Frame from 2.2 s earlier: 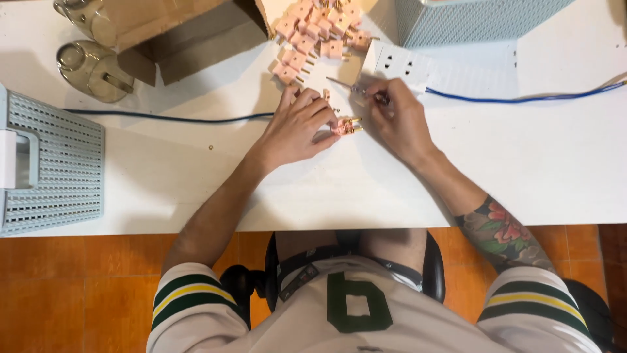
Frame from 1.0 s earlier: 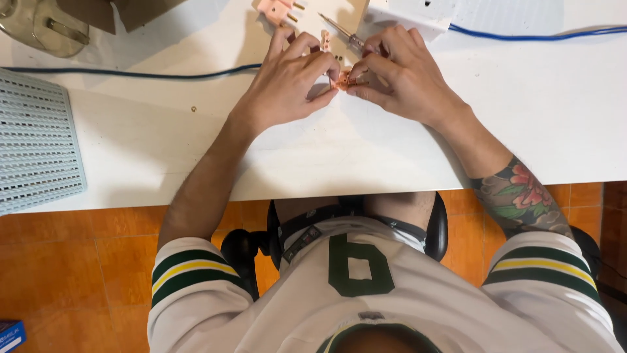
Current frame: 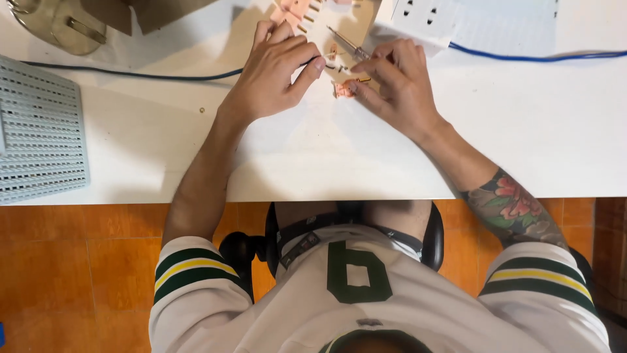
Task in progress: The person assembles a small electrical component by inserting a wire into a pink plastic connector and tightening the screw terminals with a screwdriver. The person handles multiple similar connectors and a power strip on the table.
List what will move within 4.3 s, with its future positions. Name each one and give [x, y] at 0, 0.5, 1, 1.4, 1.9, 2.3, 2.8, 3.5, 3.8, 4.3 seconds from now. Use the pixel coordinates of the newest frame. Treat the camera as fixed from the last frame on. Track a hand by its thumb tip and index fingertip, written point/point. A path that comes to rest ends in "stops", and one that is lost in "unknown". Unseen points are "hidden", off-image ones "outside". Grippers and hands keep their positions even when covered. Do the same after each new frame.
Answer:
dark blue two-core cable: [157, 76] [170, 79] [184, 78] [178, 79] [184, 78] [181, 78] [181, 79] [168, 76] [170, 75] [161, 75]
left hand: [321, 60]/[309, 71] [332, 70]/[326, 81] [329, 62]/[321, 72] [349, 98]/[331, 82] [346, 96]/[327, 78] [349, 94]/[326, 86] [340, 75]/[334, 69] [334, 73]/[340, 73] [337, 74]/[327, 74] [349, 83]/[333, 80]
right hand: [348, 85]/[358, 66] [350, 76]/[352, 71] [362, 75]/[364, 56] [359, 82]/[362, 74] [358, 84]/[363, 73] [361, 78]/[361, 76] [363, 73]/[361, 66] [360, 76]/[354, 75] [357, 78]/[351, 72] [353, 78]/[355, 74]

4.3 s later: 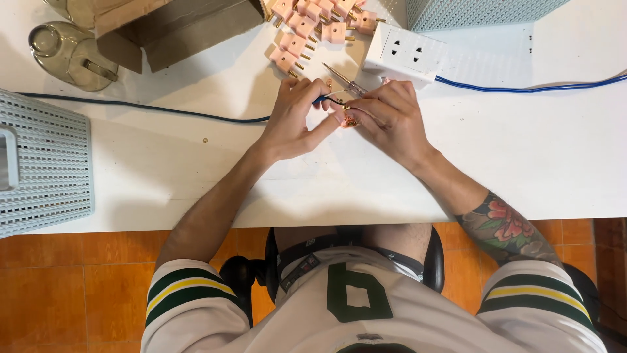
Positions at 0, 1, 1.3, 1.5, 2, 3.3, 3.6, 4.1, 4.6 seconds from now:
left hand: [345, 115]/[330, 112] [332, 99]/[320, 116] [334, 100]/[318, 116] [333, 101]/[318, 117] [333, 104]/[327, 115] [336, 111]/[331, 111] [334, 110]/[332, 111] [347, 122]/[326, 106] [341, 105]/[335, 94]
right hand: [349, 110]/[351, 107] [360, 102]/[360, 96] [357, 105]/[357, 97] [357, 105]/[356, 98] [357, 103]/[360, 100] [346, 116]/[350, 110] [346, 115]/[352, 110] [349, 107]/[354, 104] [353, 104]/[356, 98]

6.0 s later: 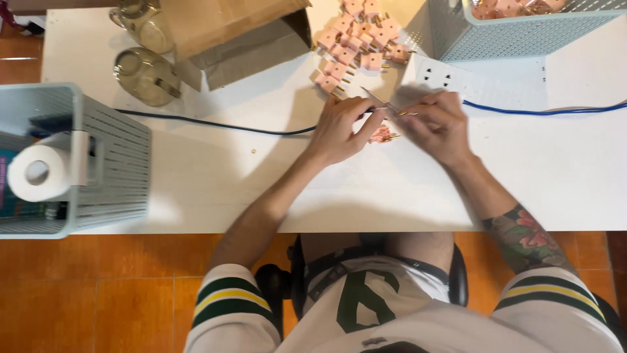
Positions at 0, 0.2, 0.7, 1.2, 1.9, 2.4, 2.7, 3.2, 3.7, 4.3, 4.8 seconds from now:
dark blue two-core cable: [240, 128] [236, 129] [236, 129] [249, 137] [265, 116] [261, 126] [250, 127] [246, 122] [250, 120] stops
small brass plug pin: [404, 113] [423, 99] [422, 104] [401, 118] [403, 109] [405, 114] [402, 113] [405, 116] [401, 120] [401, 122] [398, 125]
left hand: [383, 116]/[381, 115] [381, 113]/[380, 118] [385, 118]/[390, 119] [393, 102]/[394, 102] [376, 90]/[373, 89] [381, 95]/[377, 97] [383, 98]/[376, 97] [386, 155]/[383, 121] [378, 145]/[379, 126] [373, 143]/[376, 126] [371, 143]/[376, 126]
right hand: [404, 114]/[406, 109] [420, 102]/[425, 96] [422, 103]/[424, 99] [403, 120]/[405, 117] [404, 112]/[406, 110] [403, 117]/[407, 113] [397, 117]/[399, 110] [401, 119]/[404, 114] [399, 124]/[403, 118] stops

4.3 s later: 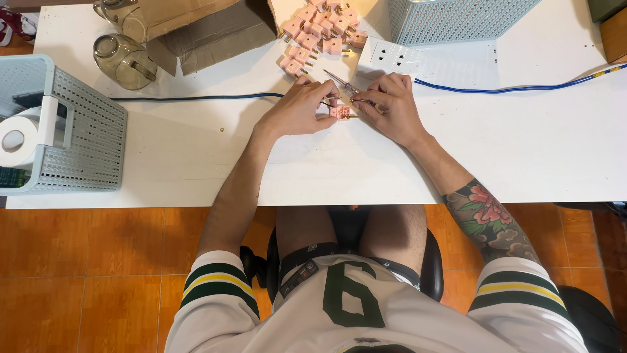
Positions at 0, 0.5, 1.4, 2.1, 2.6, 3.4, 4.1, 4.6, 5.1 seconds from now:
left hand: [331, 121]/[333, 105] [330, 121]/[332, 104] [331, 115]/[327, 102] [332, 114]/[328, 101] [331, 114]/[327, 102] [325, 79]/[325, 86] [325, 76]/[327, 72] [326, 78]/[325, 74] [332, 84]/[329, 69]
right hand: [354, 103]/[357, 99] [352, 105]/[356, 100] [347, 108]/[348, 101] [351, 105]/[348, 103] [352, 107]/[348, 104] [344, 78]/[341, 70] [342, 83]/[339, 78] [338, 79]/[341, 84] [344, 78]/[343, 79]

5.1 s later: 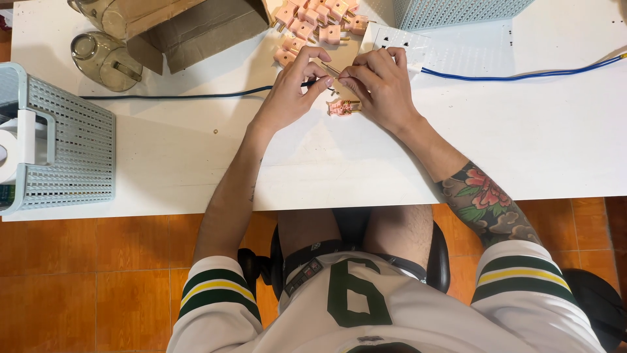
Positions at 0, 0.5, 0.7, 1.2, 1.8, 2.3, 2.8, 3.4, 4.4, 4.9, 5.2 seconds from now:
left hand: [331, 80]/[327, 64] [332, 81]/[330, 71] [331, 76]/[326, 68] [332, 79]/[326, 70] [333, 79]/[329, 72] [332, 77]/[329, 68] [333, 77]/[334, 71] [340, 79]/[337, 85] [340, 81]/[338, 84] [338, 78]/[337, 83] [339, 82]/[337, 89]

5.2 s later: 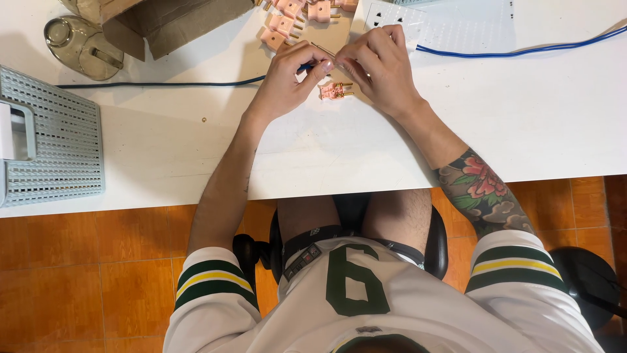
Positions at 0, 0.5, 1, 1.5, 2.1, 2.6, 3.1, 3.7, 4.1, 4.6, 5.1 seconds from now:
left hand: [329, 63]/[328, 71] [328, 64]/[325, 72] [327, 63]/[326, 71] [326, 60]/[326, 67] [320, 60]/[310, 75] [321, 58]/[315, 70] [324, 62]/[321, 72] [326, 66]/[312, 78] [331, 100]/[319, 79] [333, 95]/[316, 84] [325, 74]/[320, 74]
right hand: [341, 52]/[341, 56] [338, 56]/[336, 56] [335, 61]/[337, 58] [333, 64]/[338, 66] [335, 63]/[341, 55] [333, 64]/[337, 57] [334, 61]/[336, 63] [334, 65]/[338, 46] [347, 76]/[347, 72] [341, 89]/[344, 77] [340, 82]/[341, 73]

